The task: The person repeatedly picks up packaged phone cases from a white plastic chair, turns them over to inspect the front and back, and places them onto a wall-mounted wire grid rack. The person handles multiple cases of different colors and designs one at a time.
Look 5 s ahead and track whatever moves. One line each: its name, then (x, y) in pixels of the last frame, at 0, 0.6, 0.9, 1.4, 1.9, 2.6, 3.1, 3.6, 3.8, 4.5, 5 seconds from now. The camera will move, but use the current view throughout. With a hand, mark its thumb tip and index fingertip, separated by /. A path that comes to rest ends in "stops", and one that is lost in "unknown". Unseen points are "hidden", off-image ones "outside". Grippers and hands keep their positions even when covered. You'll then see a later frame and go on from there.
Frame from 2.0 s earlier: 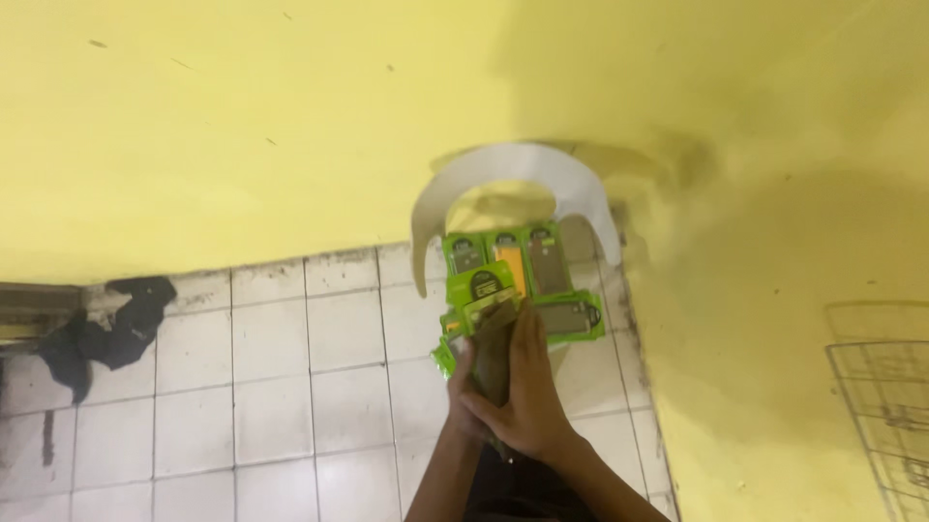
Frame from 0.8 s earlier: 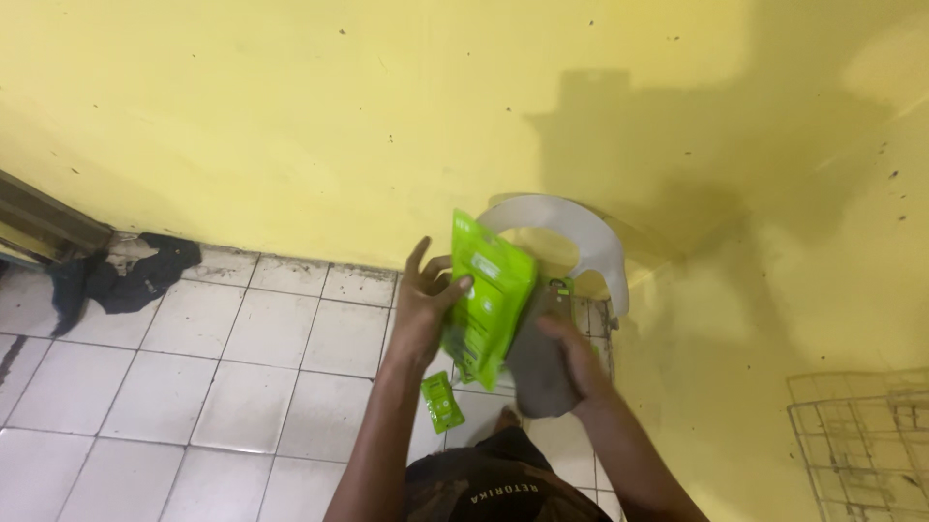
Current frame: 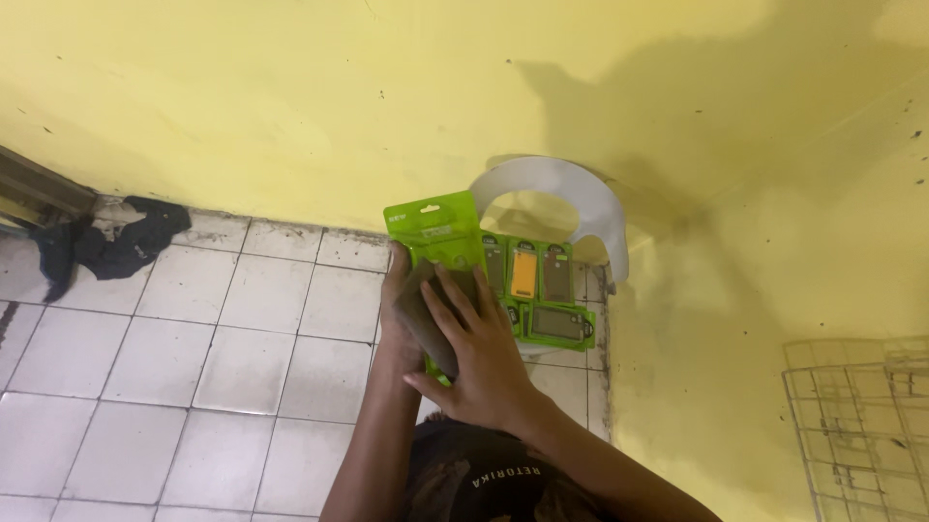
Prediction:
maroon phone case in green package: (440, 276) (465, 284) (478, 279) (485, 261) (493, 273) (484, 295) (375, 357) (203, 430) (149, 380) outside hidden
gray-brown wiping cloth: (433, 316) (505, 333) (609, 276) (498, 282) (547, 272) (521, 262) stops
left hand: (397, 244)/(445, 229) (456, 265)/(477, 250) (455, 257)/(469, 251) (454, 249)/(486, 243) (466, 264)/(482, 265) (457, 290)/(479, 295) (358, 364)/(358, 349) (177, 429)/(174, 417) (88, 393)/(84, 379) (27, 105)/outside unknown
right hand: (411, 373)/(428, 287) (525, 347)/(519, 319) (590, 289)/(612, 255) (479, 324)/(491, 268) (535, 286)/(545, 265) (513, 273)/(504, 274) (395, 317)/(394, 317) (228, 372)/(216, 369) (225, 363)/(217, 353) (101, 89)/(100, 85) unknown

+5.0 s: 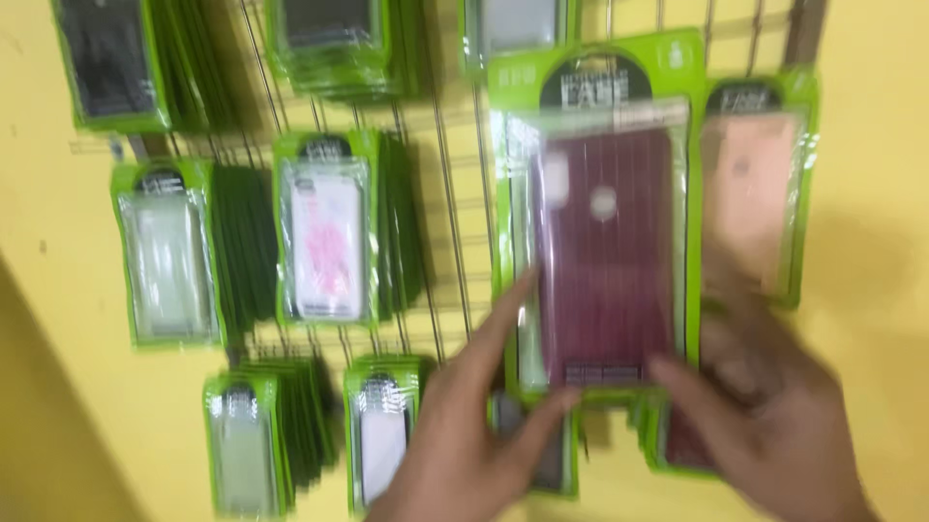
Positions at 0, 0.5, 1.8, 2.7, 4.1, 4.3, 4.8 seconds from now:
maroon phone case in green package: (601, 225) outside outside hidden hidden hidden hidden
left hand: (572, 393)/(526, 264) (617, 39)/outside (543, 91)/(513, 24) outside outside outside outside
right hand: (661, 366)/(700, 253) outside (677, 71)/outside outside outside outside outside

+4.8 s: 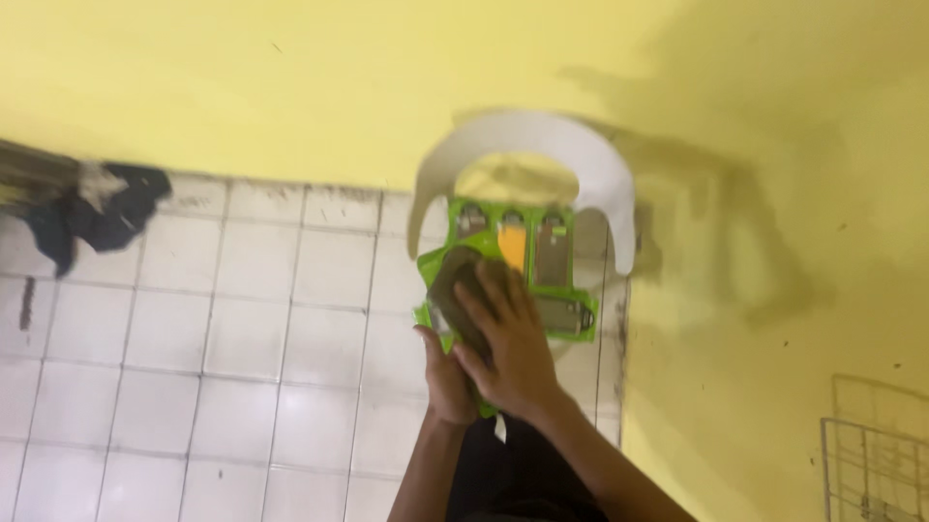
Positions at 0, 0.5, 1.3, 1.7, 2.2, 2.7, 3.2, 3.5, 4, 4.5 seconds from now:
black phone case in green package: (453, 312) (439, 326) (379, 374) (318, 406) (382, 365) (423, 392) (384, 319) (443, 314) (419, 344) (251, 488)
gray-brown wiping cloth: (467, 294) (540, 340) (394, 314) (399, 437) (520, 388) (394, 343) (485, 310) (494, 285) (492, 267) (492, 267)
left hand: (415, 327)/(466, 289) (394, 330)/(444, 305) (340, 358)/(397, 303) (293, 424)/(260, 336) (352, 379)/(364, 341) (364, 394)/(412, 349) (344, 318)/(380, 296) (407, 300)/(428, 298) (374, 342)/(403, 333) (202, 512)/(213, 508)
right hand: (451, 340)/(460, 281) (509, 393)/(528, 308) (324, 462)/(349, 351) outside/(347, 445) (522, 416)/(503, 408) (360, 448)/(346, 383) (486, 319)/(487, 308) (499, 273)/(506, 267) (455, 279)/(447, 295) (229, 452)/(232, 434)

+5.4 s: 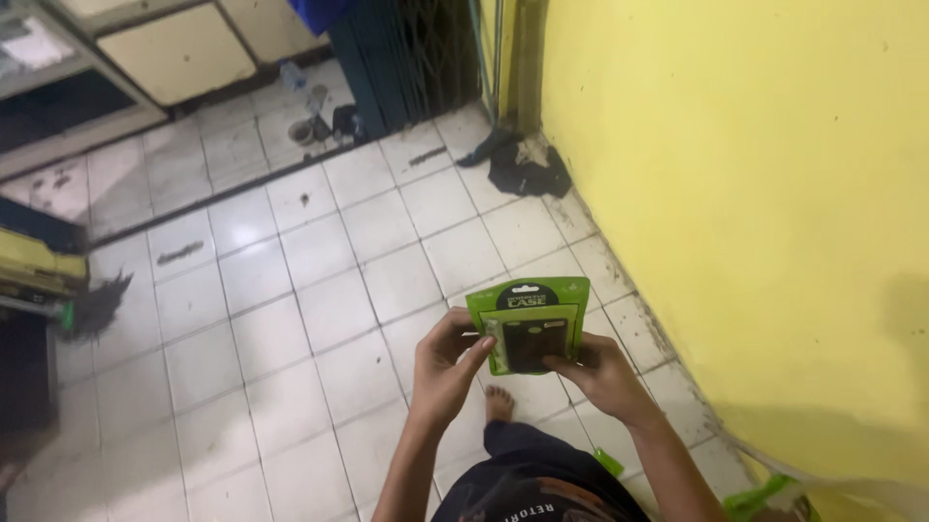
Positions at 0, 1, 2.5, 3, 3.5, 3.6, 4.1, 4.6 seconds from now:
black phone case in green package: (528, 328) (565, 68) hidden hidden hidden hidden hidden hidden
left hand: (492, 336)/(492, 324) (543, 74)/(550, 70) unknown
right hand: (546, 362)/(539, 343) (548, 137)/(555, 133) unknown

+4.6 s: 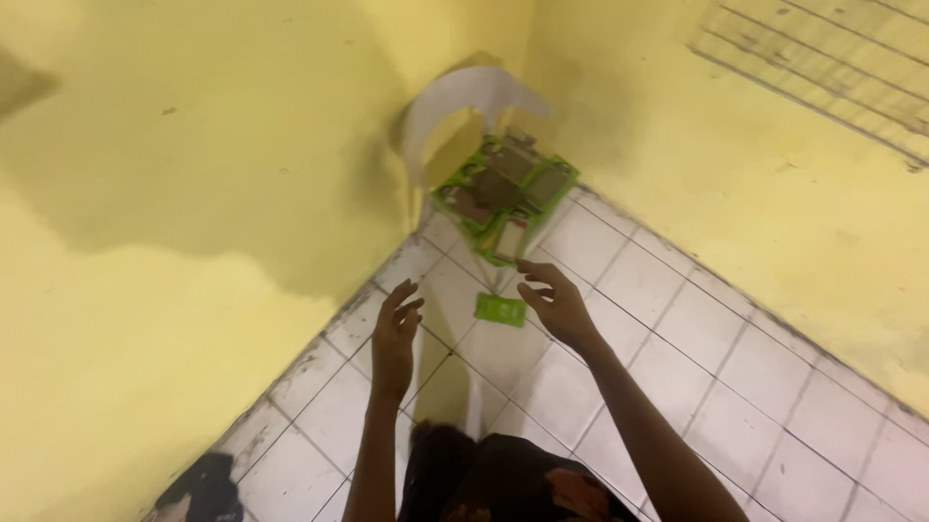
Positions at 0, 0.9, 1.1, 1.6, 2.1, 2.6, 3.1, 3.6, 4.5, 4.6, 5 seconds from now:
smoky gray phone case in green package: (547, 186) (547, 186) (547, 186) (585, 182) (547, 236) (559, 225) (500, 160) (501, 133) (519, 166) (519, 162) (492, 171)
gray-brown wiping cloth: (496, 188) (496, 188) (496, 188) (496, 188) (500, 185) (530, 154) (573, 161) (541, 84) (533, 63) (524, 64) (577, 126)
left hand: (412, 311)/(409, 283) (565, 145)/(555, 137) (566, 158)/(550, 152) (570, 140)/(545, 131) (546, 180)/(540, 187) (558, 176)/(538, 185) (549, 105)/(530, 100) (588, 71)/(570, 60) (563, 125)/(558, 98) (560, 123)/(557, 97) (546, 127)/(529, 91)
right hand: (522, 288)/(519, 263) (591, 144)/(596, 134) (580, 140)/(583, 131) (598, 118)/(596, 116) (511, 155)/(509, 139) (534, 125)/(520, 115) (628, 109)/(605, 107) (608, 37)/(592, 21) (603, 40)/(578, 21) (595, 46)/(564, 24) (654, 111)/(619, 83)

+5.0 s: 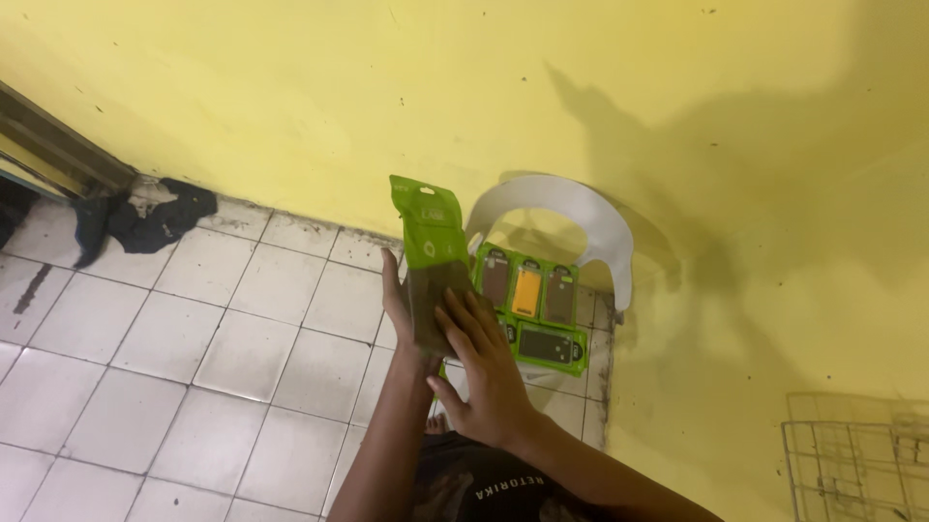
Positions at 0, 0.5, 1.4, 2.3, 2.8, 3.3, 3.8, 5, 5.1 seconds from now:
smoky gray phone case in green package: (433, 261) (472, 317) (450, 276) (473, 301) (451, 341) (309, 445) (169, 470) outside outside
gray-brown wiping cloth: (440, 307) (560, 277) (473, 327) (511, 301) (510, 303) (510, 303) (510, 303) hidden hidden
left hand: (380, 254)/(439, 228) (451, 294)/(444, 268) (418, 261)/(452, 250) (450, 289)/(456, 294) (419, 335)/(433, 327) (260, 451)/(285, 421) (101, 493)/(137, 453) outside outside
right hand: (433, 378)/(441, 313) (569, 311)/(565, 296) (499, 353)/(468, 327) (524, 304)/(532, 297) (464, 301)/(458, 288) (318, 377)/(304, 372) (153, 406)/(150, 411) outside outside

